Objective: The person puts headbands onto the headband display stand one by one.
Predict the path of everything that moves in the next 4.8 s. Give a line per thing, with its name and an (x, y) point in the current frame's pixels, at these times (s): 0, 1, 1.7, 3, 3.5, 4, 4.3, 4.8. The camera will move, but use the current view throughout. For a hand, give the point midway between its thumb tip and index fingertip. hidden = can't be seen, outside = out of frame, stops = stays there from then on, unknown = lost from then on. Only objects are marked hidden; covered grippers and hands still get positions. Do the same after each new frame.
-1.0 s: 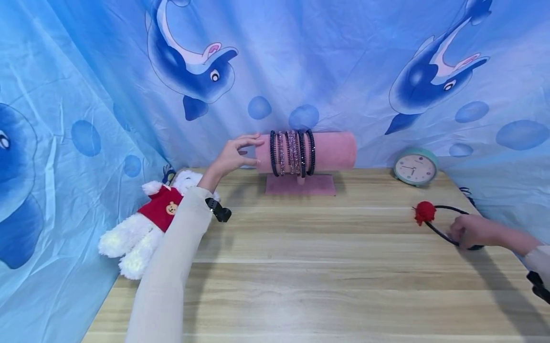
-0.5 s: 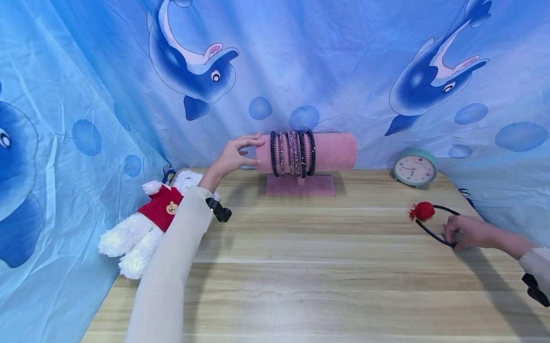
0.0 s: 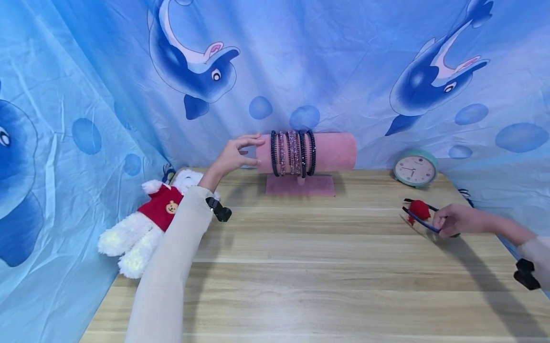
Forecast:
black beaded headband: (427, 218) (416, 181) (381, 160) (356, 153) (355, 153) stops
right hand: (439, 234) (415, 168) (376, 144) (351, 143) (353, 147) (349, 145) (348, 143) (346, 149)

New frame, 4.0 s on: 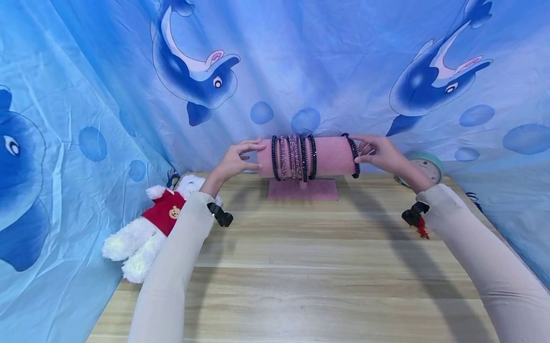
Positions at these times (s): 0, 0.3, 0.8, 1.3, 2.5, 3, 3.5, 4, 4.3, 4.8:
black beaded headband: (354, 155) (354, 156) (352, 157) (353, 156) (338, 157) (336, 157) (332, 157) (328, 157) stops
right hand: (349, 148) (349, 146) (347, 152) (347, 155) (331, 149) (328, 148) (323, 147) (318, 148) stops

